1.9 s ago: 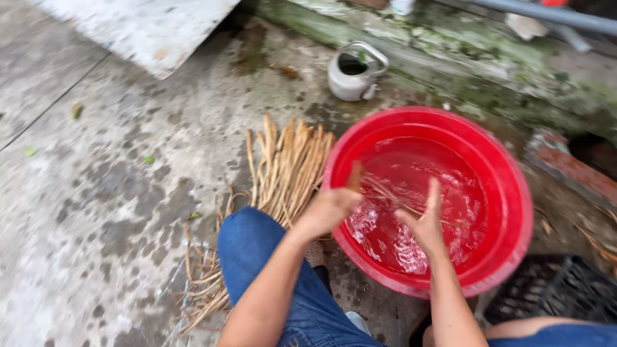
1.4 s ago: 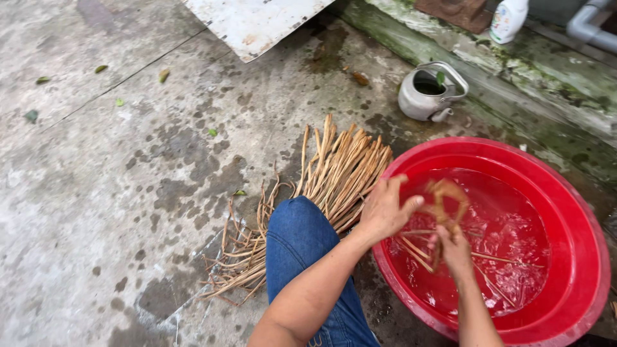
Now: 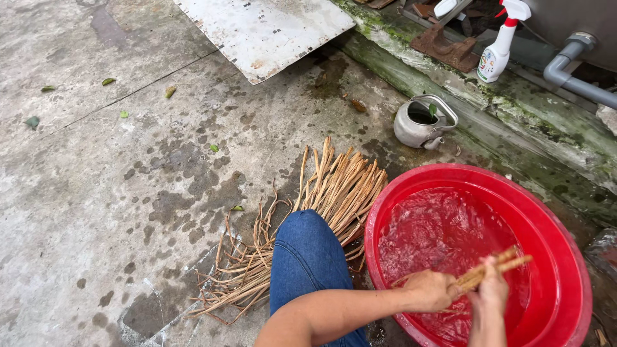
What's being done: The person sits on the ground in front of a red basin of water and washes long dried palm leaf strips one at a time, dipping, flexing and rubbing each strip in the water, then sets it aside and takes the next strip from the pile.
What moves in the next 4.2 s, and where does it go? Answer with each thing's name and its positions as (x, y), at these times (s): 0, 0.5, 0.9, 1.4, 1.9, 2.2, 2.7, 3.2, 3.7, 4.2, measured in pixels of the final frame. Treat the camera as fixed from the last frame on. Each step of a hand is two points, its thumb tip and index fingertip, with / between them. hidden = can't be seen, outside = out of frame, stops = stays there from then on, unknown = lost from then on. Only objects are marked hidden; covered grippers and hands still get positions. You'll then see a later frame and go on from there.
bunch of dried palm leaf strips: (477, 275) (484, 250) (480, 266) (473, 244) (477, 239) (488, 269) (486, 268) (479, 244) (480, 262) (474, 286)
left hand: (456, 290)/(448, 292) (455, 277)/(457, 277) (463, 288)/(463, 285) (460, 265)/(462, 267) (452, 265)/(453, 269) (455, 287)/(459, 291) (459, 282)/(457, 290) (455, 263)/(460, 273) (446, 276)/(449, 286) (455, 292)/(448, 297)
right hand: (493, 263)/(484, 264) (484, 247)/(472, 244) (506, 262)/(486, 265) (475, 250)/(457, 259) (474, 253)/(464, 250) (512, 262)/(499, 262) (516, 263)/(501, 265) (520, 265)/(501, 252) (586, 293)/(563, 282) (518, 266)/(501, 268)

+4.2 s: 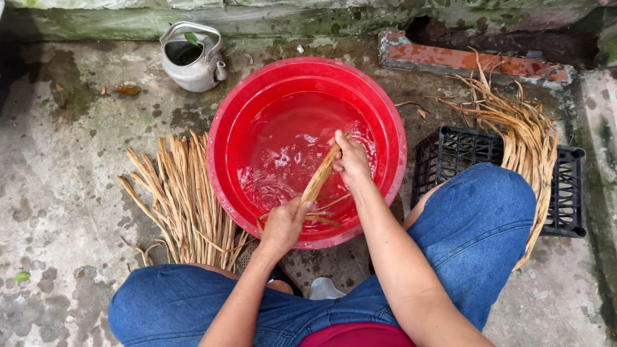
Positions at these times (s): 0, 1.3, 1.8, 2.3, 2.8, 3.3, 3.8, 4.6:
bunch of dried palm leaf strips: (320, 177) (306, 156) (300, 160) (321, 170) (290, 154) (296, 107) (298, 116) (303, 171)
left hand: (308, 200)/(311, 205) (298, 191)/(308, 194) (296, 187)/(305, 186) (310, 192)/(312, 202) (276, 178)/(277, 189) (260, 180)/(237, 150) (310, 200)/(303, 191) (264, 158)/(265, 156)
right hand: (334, 132)/(327, 144) (313, 141)/(300, 148) (299, 152)/(289, 155) (331, 127)/(321, 140) (299, 168)/(284, 138) (352, 148)/(357, 127) (336, 167)/(338, 168) (348, 178)/(338, 178)

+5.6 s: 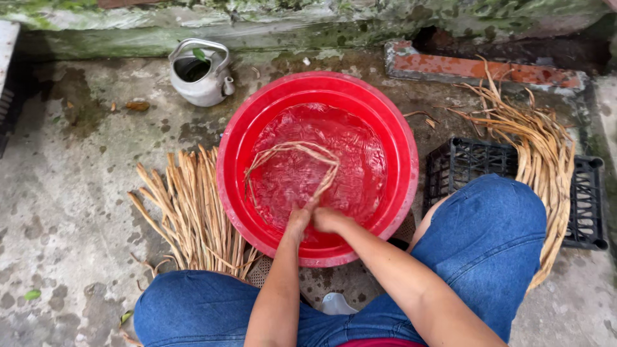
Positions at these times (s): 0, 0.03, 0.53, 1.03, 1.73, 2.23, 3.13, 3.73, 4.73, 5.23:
bunch of dried palm leaf strips: (313, 150) (313, 151) (341, 173) (465, 80) hidden hidden hidden hidden hidden hidden
bunch of dried palm leaf strips: hidden hidden hidden hidden hidden hidden hidden (170, 226) (182, 176) (321, 150)
left hand: (312, 196)/(311, 198) (312, 195)/(313, 198) (294, 178)/(298, 179) (300, 182)/(302, 182) (292, 194)/(291, 190) (200, 171)/(201, 166) (211, 236)/(177, 241) (181, 235)/(169, 236) (286, 195)/(283, 176) (295, 209)/(278, 199)
right hand: (313, 222)/(310, 224) (312, 224)/(308, 226) (413, 162)/(408, 166) outside (543, 271)/(561, 265) unknown

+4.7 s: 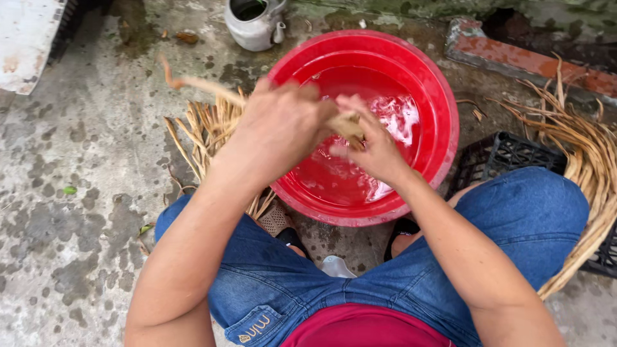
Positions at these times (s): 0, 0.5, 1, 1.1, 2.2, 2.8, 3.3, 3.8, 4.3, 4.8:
bunch of dried palm leaf strips: (227, 94) (359, 114) (353, 110) (353, 109) (358, 119) (361, 117) (258, 105) (332, 116) (283, 111) (258, 92)
left hand: (325, 127)/(327, 107) (320, 165)/(306, 152) (331, 181)/(326, 182) (327, 177)/(323, 179) (350, 169)/(345, 179) (345, 160)/(343, 161) (243, 162)/(247, 160) (316, 164)/(324, 165) (254, 159)/(263, 157) (259, 141)/(262, 134)
right hand: (332, 154)/(339, 103) (373, 143)/(391, 139) (356, 162)/(359, 167) (360, 161)/(363, 165) (337, 172)/(333, 174) (348, 146)/(344, 150) (417, 108)/(412, 112) (327, 136)/(312, 139) (420, 114)/(408, 118) (352, 123)/(353, 122)

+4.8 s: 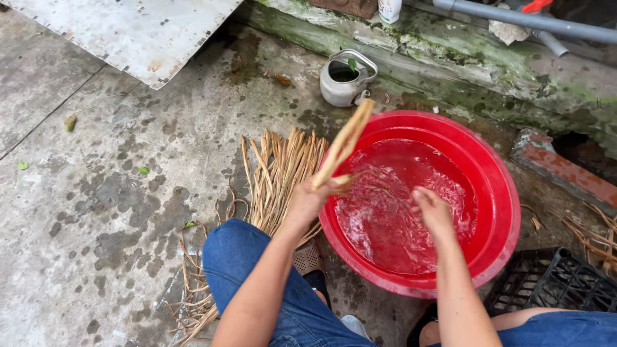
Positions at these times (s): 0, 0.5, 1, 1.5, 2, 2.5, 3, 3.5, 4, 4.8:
bunch of dried palm leaf strips: (345, 143) (394, 182) (399, 198) (316, 152) (393, 179) (392, 201) (351, 162) (399, 198) (378, 201) (407, 214)
left hand: (335, 183)/(337, 178) (373, 214)/(375, 213) (375, 222)/(373, 219) (306, 185)/(309, 181) (366, 213)/(370, 210) (348, 222)/(352, 220) (330, 202)/(330, 201) (377, 227)/(370, 232) (316, 197)/(324, 204) (384, 252)/(376, 252)
right hand: (416, 193)/(414, 192) (397, 195)/(381, 205) (400, 198)/(393, 202) (471, 200)/(461, 201) (383, 195)/(377, 201) (450, 201)/(442, 203) (448, 196)/(433, 196) (394, 197)/(387, 204) (484, 211)/(466, 209) (408, 201)/(403, 201)

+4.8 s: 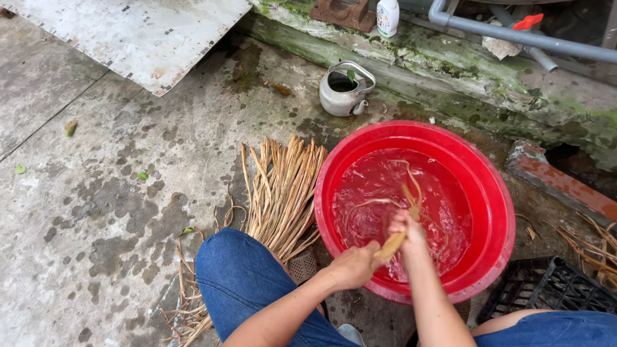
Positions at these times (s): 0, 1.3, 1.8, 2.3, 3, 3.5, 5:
bunch of dried palm leaf strips: (405, 222) (368, 230) (416, 197) (420, 233) (389, 200) (399, 200) (393, 198)
left hand: (382, 258)/(374, 258) (376, 214)/(375, 189) (397, 224)/(389, 203) (403, 245)/(400, 246) (387, 228)/(386, 225) (385, 225)/(390, 222) (381, 222)/(384, 226)
right hand: (405, 209)/(400, 209) (359, 225)/(356, 228) (398, 202)/(394, 206) (458, 208)/(450, 211) (398, 206)/(388, 211) (452, 209)/(421, 205) (447, 210)/(421, 206)

